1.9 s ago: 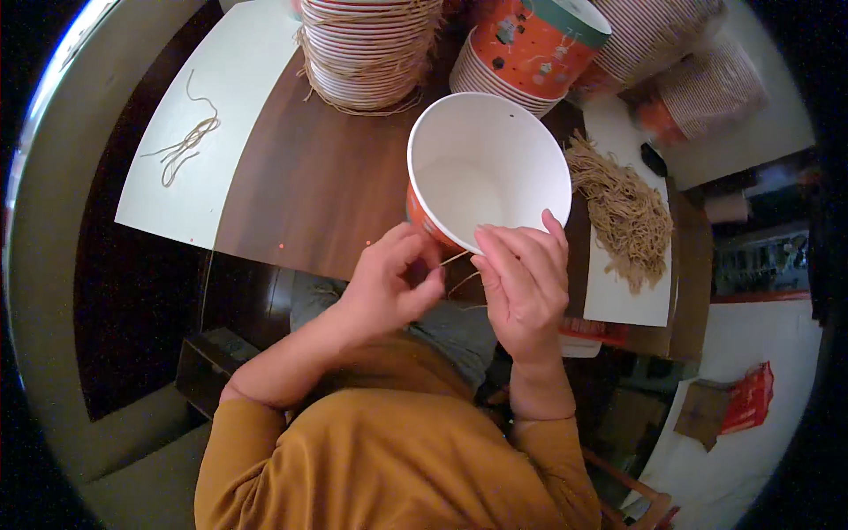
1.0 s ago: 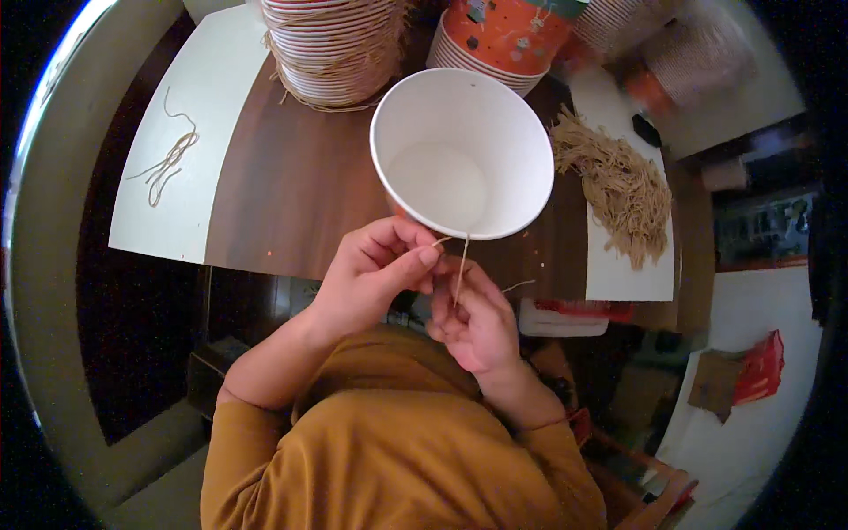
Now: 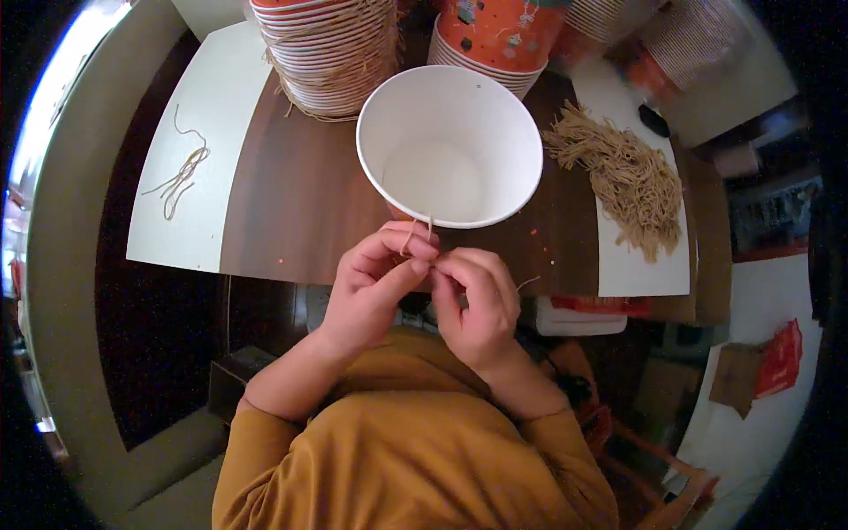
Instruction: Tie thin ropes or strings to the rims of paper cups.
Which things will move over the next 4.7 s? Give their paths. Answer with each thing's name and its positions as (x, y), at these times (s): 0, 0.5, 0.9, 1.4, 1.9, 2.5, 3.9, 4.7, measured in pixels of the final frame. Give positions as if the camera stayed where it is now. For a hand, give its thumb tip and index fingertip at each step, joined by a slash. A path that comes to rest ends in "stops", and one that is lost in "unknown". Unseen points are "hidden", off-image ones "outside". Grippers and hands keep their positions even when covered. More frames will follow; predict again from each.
orange paper cup with white inside: (448, 148) (445, 148) (429, 137) (412, 149) (428, 149) stops
thin twine string: (419, 238) (422, 248) (407, 235) (374, 225) (389, 228) (385, 224) (404, 227) (389, 231)
left hand: (420, 263)/(421, 255) (422, 262)/(428, 235) (407, 240)/(409, 233) (374, 232)/(371, 217) (386, 230)/(380, 217) (384, 233)/(377, 220) (387, 227)/(398, 216) (371, 234)/(370, 223)
right hand: (435, 270)/(445, 261) (459, 290)/(456, 273) (429, 238)/(422, 227) (382, 206)/(389, 195) (406, 233)/(389, 213) (406, 224)/(387, 210) (419, 219)/(420, 211) (412, 248)/(403, 228)

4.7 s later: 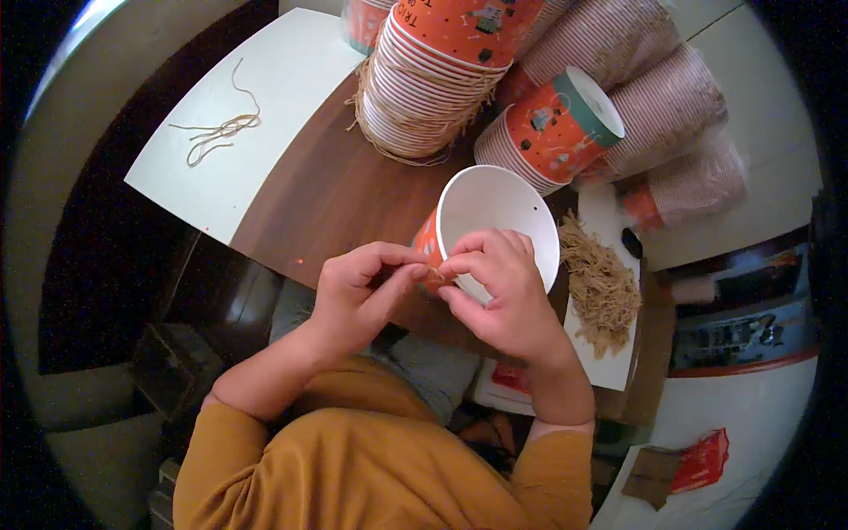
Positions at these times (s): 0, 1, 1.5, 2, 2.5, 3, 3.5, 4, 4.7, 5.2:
orange paper cup with white inside: (488, 220) (494, 224) (489, 215) (487, 214) (494, 219) (514, 227) (528, 209) (525, 211) (530, 208) (512, 213)
thin twine string: (436, 274) (440, 287) (440, 284) (442, 280) (451, 300) (464, 302) (544, 241) (498, 237) (511, 216) (546, 259)
left hand: (418, 271)/(421, 262) (423, 289)/(425, 286) (416, 286)/(418, 285) (415, 286)/(420, 285) (432, 311)/(451, 258) (406, 318)/(440, 262) (470, 241)/(489, 220) (476, 240)/(506, 214) (508, 215)/(515, 187) (510, 158)/(507, 134)
right hand: (449, 294)/(451, 275) (465, 285)/(462, 269) (460, 285)/(464, 275) (470, 278)/(475, 273) (463, 292)/(460, 281) (513, 308)/(510, 287) (573, 245)/(561, 261) (566, 227)/(585, 189) (510, 231)/(508, 198) (543, 186)/(540, 187)

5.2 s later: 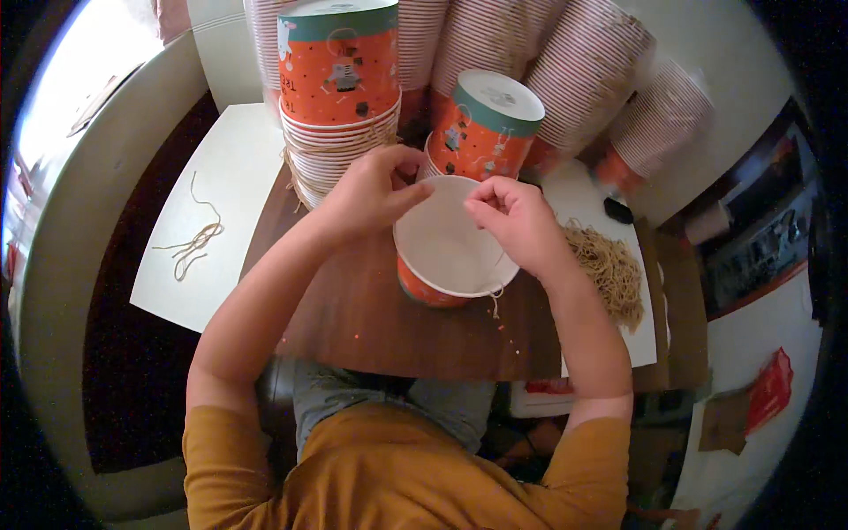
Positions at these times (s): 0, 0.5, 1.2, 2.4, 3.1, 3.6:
orange paper cup with white inside: (453, 241) (469, 305) (468, 312) (476, 317) (478, 336) (507, 320)
thin twine string: (496, 276) (519, 320) (503, 331) (411, 277) (413, 305) (447, 326)
left hand: (427, 193)/(422, 169) (409, 277)/(411, 242) (412, 256)/(423, 246) (373, 280)/(384, 286) (405, 319)/(421, 327) (434, 335)/(445, 344)
right hand: (467, 207)/(467, 208) (452, 248)/(457, 251) (455, 260)/(457, 260) (455, 288)/(458, 284) (425, 278)/(430, 268) (459, 352)/(462, 344)

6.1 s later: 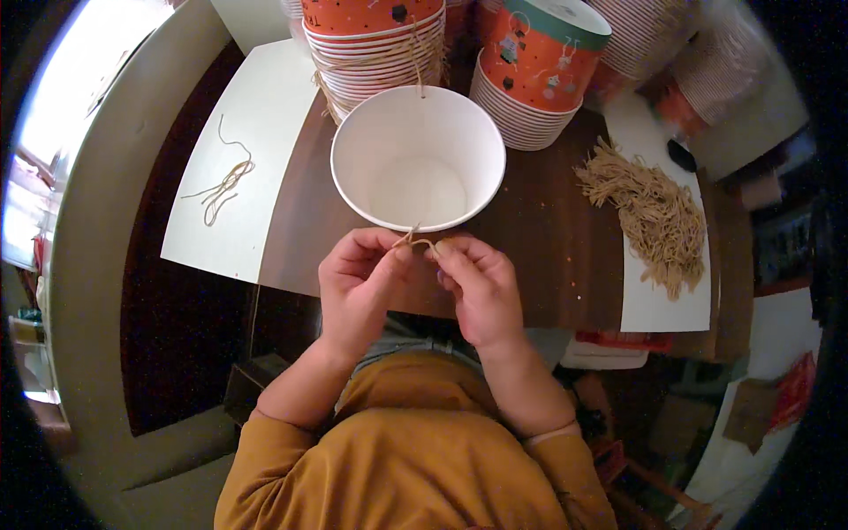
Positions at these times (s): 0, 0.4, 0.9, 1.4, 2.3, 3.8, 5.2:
orange paper cup with white inside: (417, 159) (417, 161) (402, 160) (380, 160) (382, 162) (377, 163) (370, 157)
thin twine string: (416, 241) (407, 240) (399, 242) (381, 239) (391, 243) (395, 243) (375, 234)
left hand: (402, 250)/(401, 245) (393, 249)/(392, 243) (397, 256)/(396, 250) (378, 251)/(375, 246) (385, 256)/(381, 248) (390, 267)/(385, 254) (361, 261)/(366, 257)
right hand: (443, 248)/(429, 250) (416, 252)/(407, 244) (415, 245)/(407, 235) (395, 255)/(388, 244) (408, 254)/(400, 250) (410, 248)/(393, 248) (403, 260)/(399, 237)

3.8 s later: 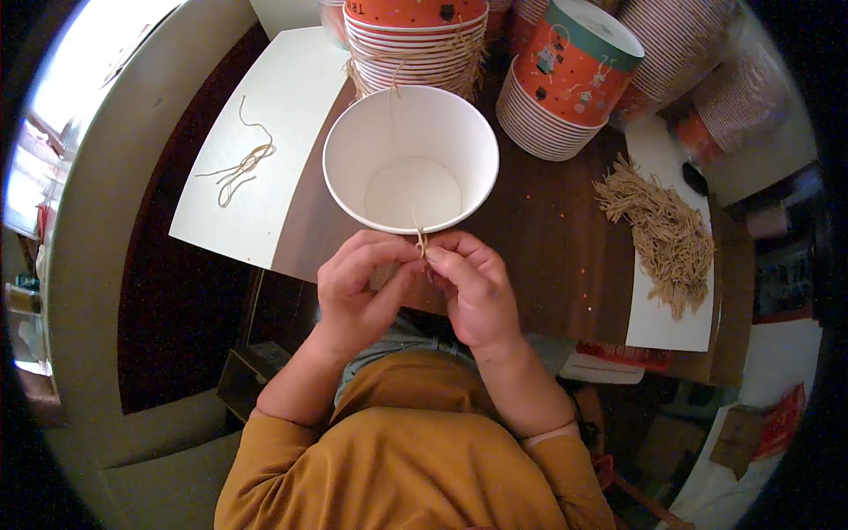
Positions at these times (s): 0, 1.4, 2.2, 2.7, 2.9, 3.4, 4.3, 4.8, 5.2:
orange paper cup with white inside: (411, 160) (406, 153) (397, 160) (395, 190) (257, 102) outside outside stops
thin twine string: (421, 242) (405, 232) (381, 250) (435, 305) (361, 229) hidden hidden hidden hidden
orange paper cup with white inside: (576, 62) (576, 62) (576, 62) (576, 62) (576, 62) (576, 62) (579, 53) outside (709, 151)
left hand: (414, 266)/(411, 252) (388, 257)/(392, 253) (331, 260)/(330, 268) (286, 208)/(318, 203) (188, 182)/(223, 117) unknown
right hand: (436, 248)/(418, 247) (429, 260)/(430, 236) (431, 246)/(433, 225) (437, 107)/(426, 92) (443, 92)/(374, 6) outside (601, 50)/(613, 38) (714, 7)/(723, 6) (728, 264)/(746, 262)

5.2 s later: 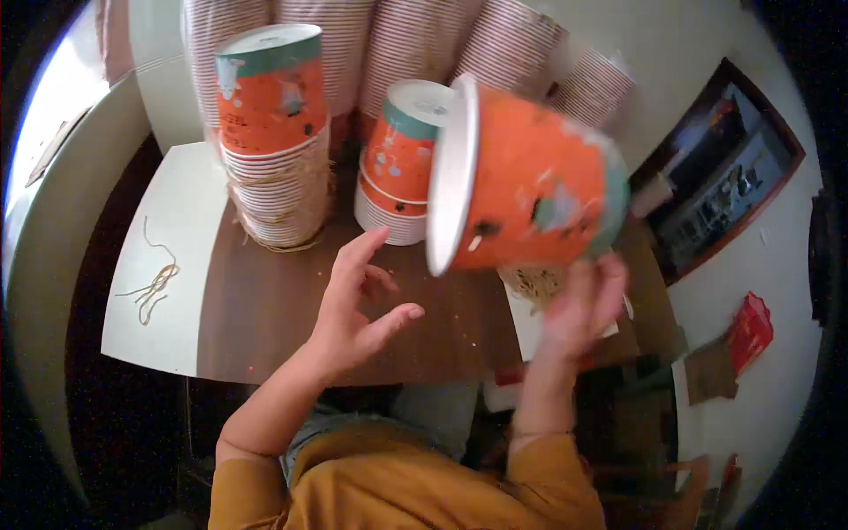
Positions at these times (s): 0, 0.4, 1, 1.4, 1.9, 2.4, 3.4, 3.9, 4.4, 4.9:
orange paper cup with white inside: (527, 178) (346, 273) (352, 297) (352, 297) (352, 297) (352, 297) (352, 297) (365, 311) (367, 335) (383, 322)
thin twine string: hidden hidden hidden (598, 159) (486, 223) (426, 280) (369, 246) (418, 378) (406, 408) (392, 401)
left hand: (409, 309)/(388, 246) (325, 346)/(340, 334) (306, 367)/(316, 341) (332, 294)/(339, 263) (449, 287)/(456, 292) (363, 324)/(378, 337) (265, 342)/(270, 305) (335, 398)/(345, 368) (322, 404)/(323, 400) (332, 402)/(333, 394)
right hand: (572, 258)/(592, 248) (525, 268)/(528, 266) (554, 217)/(556, 217) (630, 99)/(620, 107) (523, 162)/(525, 173) (482, 225)/(487, 225) (379, 247)/(381, 248) (438, 371)/(431, 364) (434, 408)/(424, 401) (380, 381)/(380, 377)

